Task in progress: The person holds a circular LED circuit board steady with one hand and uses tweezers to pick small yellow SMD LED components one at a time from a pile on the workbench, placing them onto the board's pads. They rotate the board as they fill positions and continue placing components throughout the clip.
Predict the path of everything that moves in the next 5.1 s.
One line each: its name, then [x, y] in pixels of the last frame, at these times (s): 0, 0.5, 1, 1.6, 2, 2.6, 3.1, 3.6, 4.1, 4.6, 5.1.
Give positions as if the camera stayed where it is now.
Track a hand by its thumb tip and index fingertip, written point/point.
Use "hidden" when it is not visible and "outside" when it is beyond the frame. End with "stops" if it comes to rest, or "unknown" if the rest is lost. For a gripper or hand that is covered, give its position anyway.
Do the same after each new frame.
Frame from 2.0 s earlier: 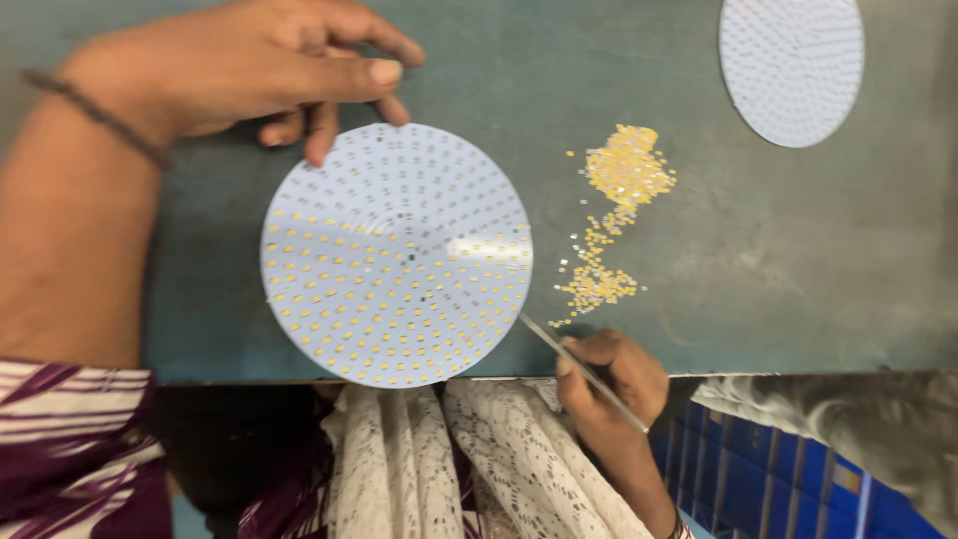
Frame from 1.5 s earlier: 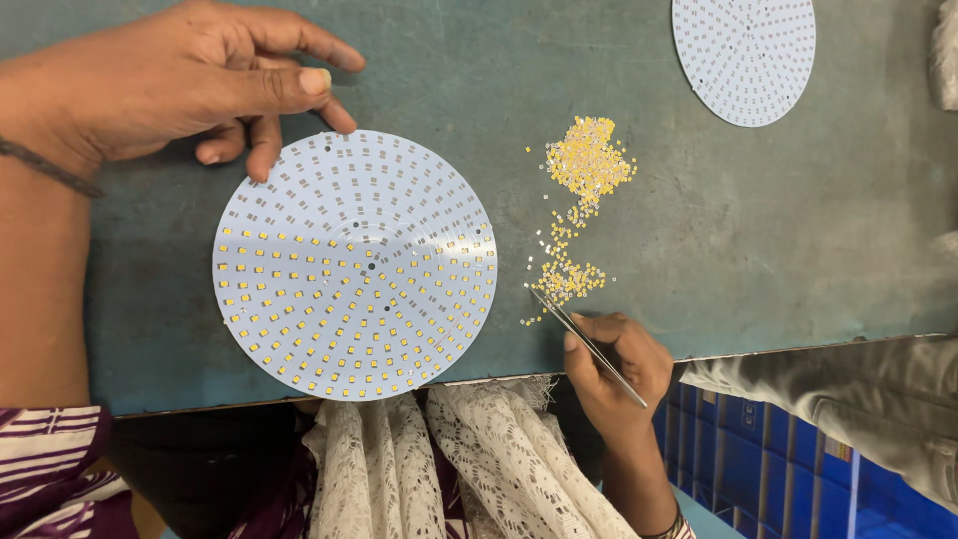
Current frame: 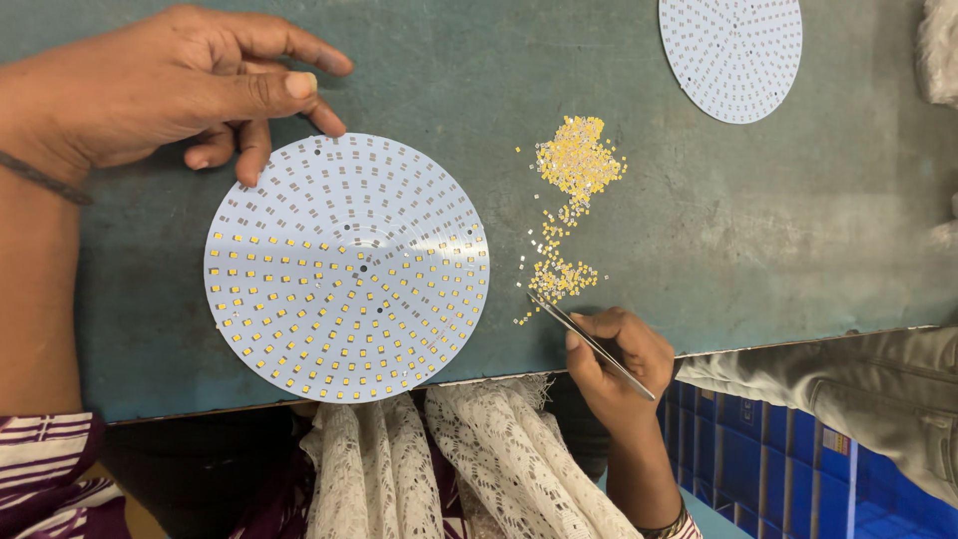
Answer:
round white LED board partly filled with yellow LEDs: [347, 268] [360, 265] [383, 256] [393, 252] [370, 261] [358, 265] [358, 265] [386, 259] [395, 254] [367, 263] [356, 265]
metal tweezers: [593, 346] [592, 341] [532, 327] [548, 396] [612, 373] [593, 366] [596, 364] [568, 371] [527, 355] [621, 368] [605, 374]
left hand: [308, 89]/[342, 76] [321, 86]/[352, 67] [347, 78]/[370, 52] [365, 65]/[374, 62] [332, 74]/[351, 73] [326, 84]/[346, 62] [327, 87]/[345, 60] [352, 85]/[376, 57] [365, 85]/[376, 52] [333, 81]/[353, 63] [325, 79]/[342, 65]
right hand: [574, 328]/[590, 334] [569, 326]/[578, 321] [504, 321]/[519, 315] [521, 376]/[542, 377] [594, 350]/[606, 354] [571, 353]/[587, 350] [575, 348]/[590, 346] [545, 352]/[558, 351] [503, 342]/[514, 334] [600, 347]/[612, 349] [581, 361]/[598, 357]

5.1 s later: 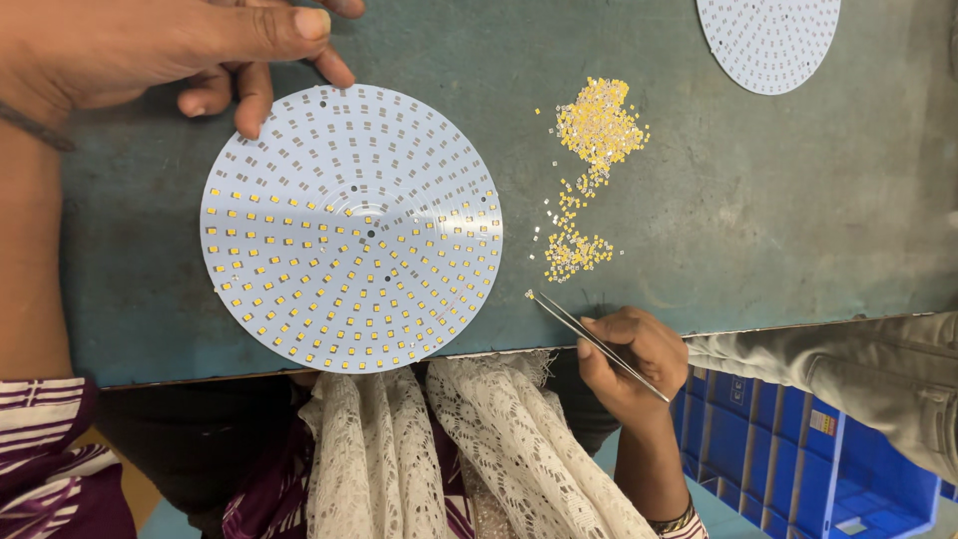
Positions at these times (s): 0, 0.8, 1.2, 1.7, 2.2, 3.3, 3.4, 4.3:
round white LED board partly filled with yellow LEDs: [352, 229] [354, 228] [368, 228] [393, 224] [401, 225] [378, 201] [367, 196] [317, 201]
metal tweezers: [602, 347] [600, 355] [586, 353] [512, 317] [613, 343] [591, 293] [564, 295] [585, 119]
pile of small yellow SMD LEDs: [591, 160] [591, 160] [591, 160] [591, 160] [591, 160] [591, 160] [591, 160] [588, 258]
left hand: [319, 21]/[339, 11] [319, 19]/[336, 15] [332, 23]/[360, 5] [370, 31]/[389, 18] [363, 8]/outside outside outside outside
right hand: [578, 333]/[596, 331] [573, 341]/[591, 336] [559, 336]/[575, 334] [486, 300]/[501, 297] [604, 336]/[596, 330] [621, 305]/[611, 314] [584, 301]/[577, 316] [577, 112]/[549, 89]

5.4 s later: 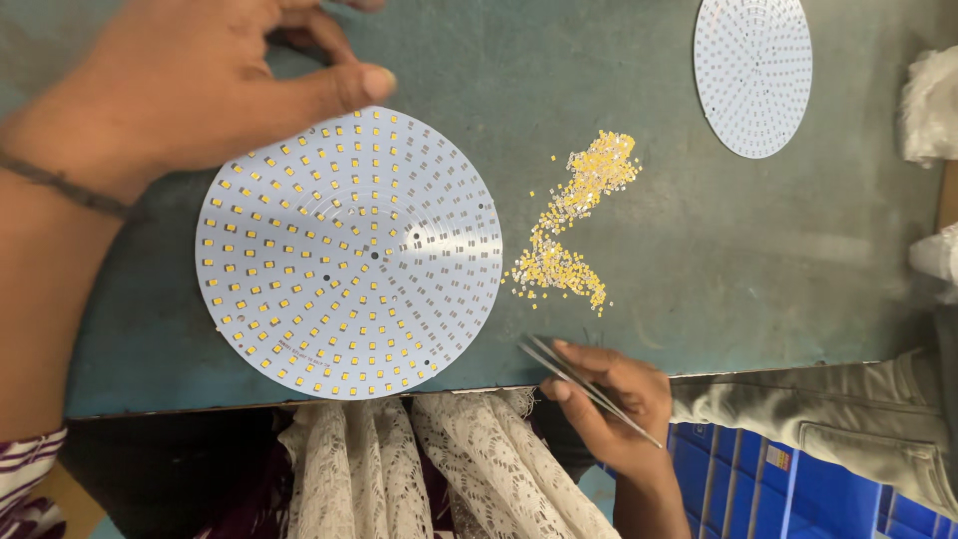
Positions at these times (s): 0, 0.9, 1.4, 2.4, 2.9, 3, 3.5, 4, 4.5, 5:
round white LED board partly filled with yellow LEDs: [349, 253] [353, 273] [355, 274] [401, 265] [383, 264] [375, 267] [363, 269] stops
metal tweezers: [593, 392] [563, 343] [565, 343] [490, 336] [545, 343] [574, 332] [568, 339] [566, 335] [570, 343] [562, 339]
left hand: [376, 100]/[357, 15] [393, 130]/[386, 60] [400, 134]/[386, 65] [461, 144]/[444, 81] [437, 155]/[432, 87] [428, 158]/[426, 86] [416, 165]/[418, 90] [413, 164]/[415, 89] stops
right hand: [564, 385]/[568, 355] [533, 320]/[547, 310] [529, 320]/[546, 306] [455, 313]/[471, 305] [505, 308]/[518, 297] [542, 298]/[552, 294] [538, 309]/[556, 308] stops

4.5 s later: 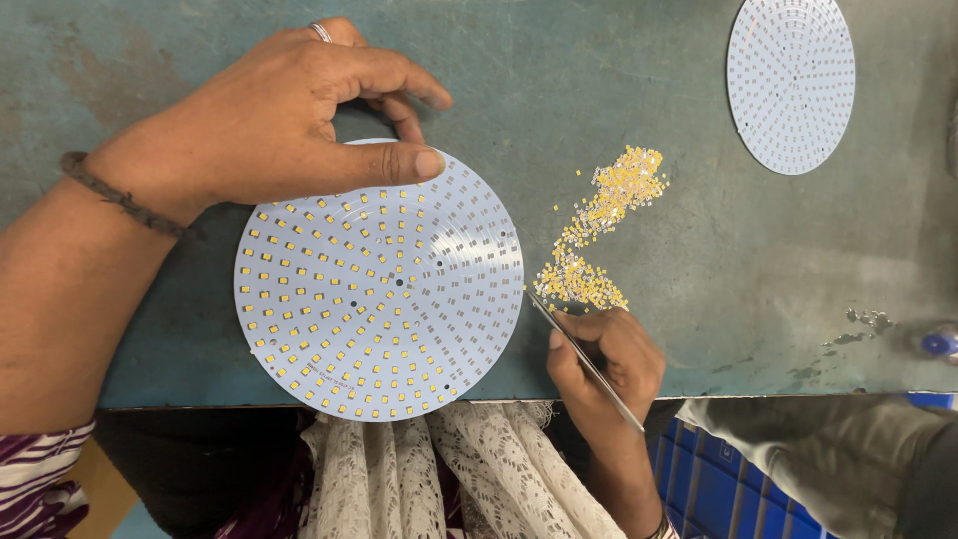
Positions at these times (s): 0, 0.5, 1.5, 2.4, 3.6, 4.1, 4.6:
round white LED board partly filled with yellow LEDs: [379, 280] [378, 279] [337, 261] hidden hidden hidden hidden
metal tweezers: [585, 361] [578, 356] [517, 357] [516, 366] [509, 358] stops
left hand: [430, 181]/[436, 106] [425, 181]/[430, 106] [396, 168]/[411, 113] unknown
right hand: [556, 327]/[569, 326] [551, 327]/[568, 324] [492, 336]/[509, 321] [493, 345]/[510, 337] [485, 344]/[499, 328] stops

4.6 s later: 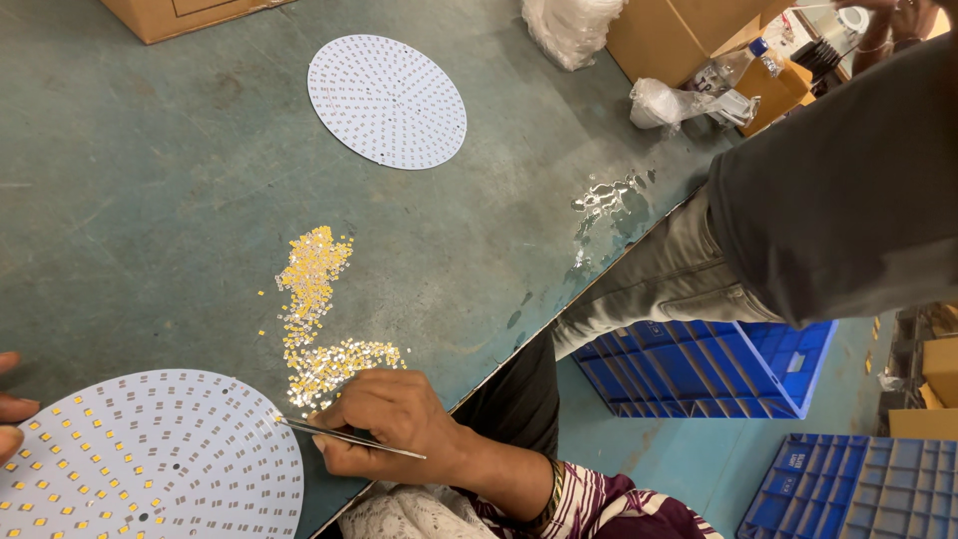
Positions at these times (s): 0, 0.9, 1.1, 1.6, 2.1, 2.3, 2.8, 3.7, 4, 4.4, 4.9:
round white LED board partly filled with yellow LEDs: hidden [136, 494] [134, 496] [141, 481] [148, 467] [149, 519] [168, 488] [170, 482] [159, 494] stops
metal tweezers: [353, 439] [355, 440] [354, 440] [353, 442] [352, 442] [359, 466] [348, 440] [322, 471] [443, 391] [430, 402] [432, 395]
right hand: [325, 447]/[326, 425] [324, 446]/[327, 427] [324, 445]/[324, 426] [320, 446]/[329, 430] [320, 449]/[321, 431] [321, 477]/[319, 456] [308, 454]/[310, 440] [279, 477]/[288, 462] [402, 386]/[408, 377] [396, 395]/[402, 384] [397, 391]/[401, 380]

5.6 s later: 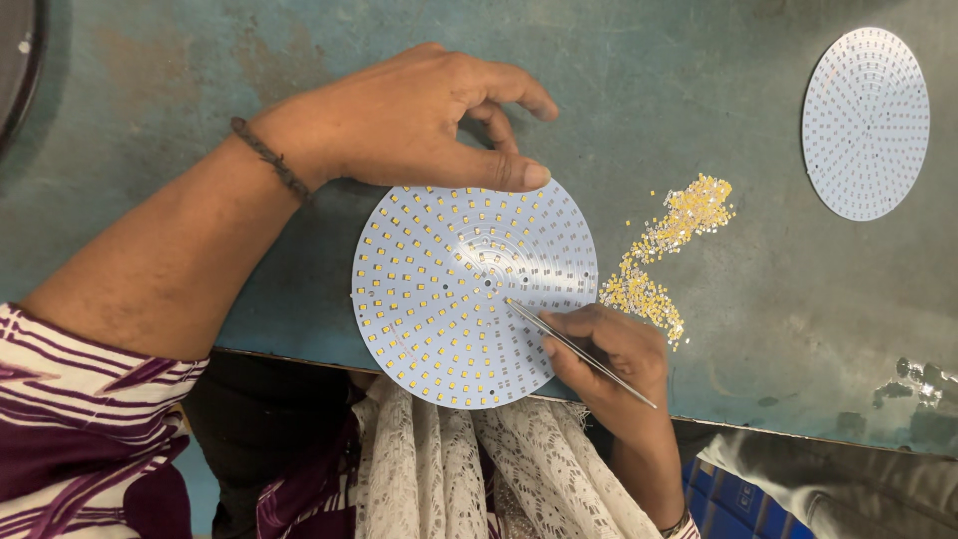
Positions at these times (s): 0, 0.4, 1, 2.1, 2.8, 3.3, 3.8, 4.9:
metal tweezers: [582, 353] [615, 375] [649, 408] [604, 352] [645, 365] [661, 351] [642, 363] [663, 386]
left hand: [534, 192]/[542, 114] [527, 197]/[538, 115] [503, 197]/[516, 124] [522, 199]/[527, 125] [514, 197]/[522, 127] [511, 198]/[520, 129] [522, 198]/[528, 124] [505, 197]/[511, 128]
right hand: [544, 340]/[553, 322] [574, 356]/[588, 339] [625, 384]/[646, 395] [582, 348]/[595, 341] [611, 339]/[621, 334] [638, 327]/[646, 324] [615, 343]/[625, 339] [651, 363]/[666, 368]

